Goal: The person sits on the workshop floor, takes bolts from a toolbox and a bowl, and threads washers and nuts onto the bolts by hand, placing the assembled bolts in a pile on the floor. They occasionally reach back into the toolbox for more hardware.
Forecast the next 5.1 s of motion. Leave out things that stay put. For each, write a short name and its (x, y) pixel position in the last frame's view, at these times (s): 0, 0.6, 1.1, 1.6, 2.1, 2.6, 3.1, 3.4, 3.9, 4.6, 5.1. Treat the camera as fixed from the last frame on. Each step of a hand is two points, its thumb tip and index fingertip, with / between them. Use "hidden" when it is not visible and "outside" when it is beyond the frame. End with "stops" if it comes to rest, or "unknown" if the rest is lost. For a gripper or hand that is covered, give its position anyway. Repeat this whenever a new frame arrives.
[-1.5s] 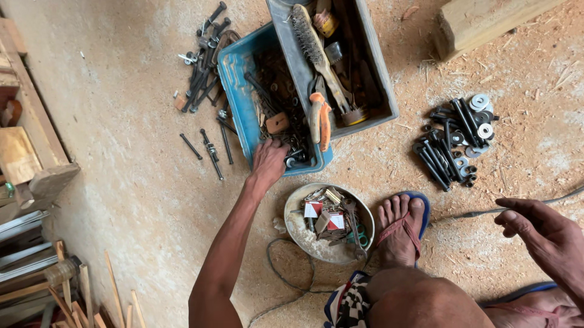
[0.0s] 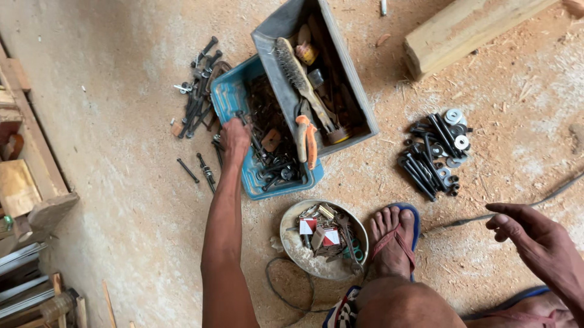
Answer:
black bolt: hidden hidden hidden (472, 210) (468, 209) (466, 207) (454, 205) (464, 206) (468, 209) (488, 211) (483, 215)
metal washer: hidden hidden hidden hidden hidden hidden (423, 180) (447, 193) (463, 201) (503, 221) (501, 226)
left hand: (250, 121)/(243, 124) (380, 202)/(382, 195) (426, 189)/(428, 182) (427, 198)/(435, 189) (428, 185)/(418, 174) (427, 189)/(427, 174) (427, 185)/(424, 180) (442, 194)/(448, 186) (454, 211)/(462, 199) (462, 203)/(467, 192) (472, 217)/(483, 208)
right hand: (501, 220)/(496, 208) (484, 221)/(474, 207) (469, 218)/(465, 209) (479, 211)/(456, 216) (475, 212)/(458, 217) (473, 212)/(457, 218) (464, 219)/(456, 202) (470, 217)/(471, 195) (479, 216)/(473, 195) (491, 219)/(495, 208) (487, 225)/(491, 219)

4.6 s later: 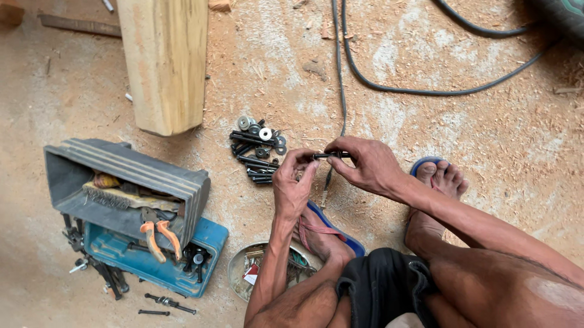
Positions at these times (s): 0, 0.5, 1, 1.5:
black bolt: (329, 155) (321, 166) (327, 169) (327, 171)
metal washer: (339, 155) (339, 161) (339, 168) hidden
left hand: (314, 163)/(310, 153) (317, 174)/(315, 162) (317, 176)/(316, 166) (320, 178)/(320, 168)
right hand: (331, 162)/(328, 150) (329, 171)/(330, 162) (326, 177)/(332, 165) (329, 167)/(335, 172)

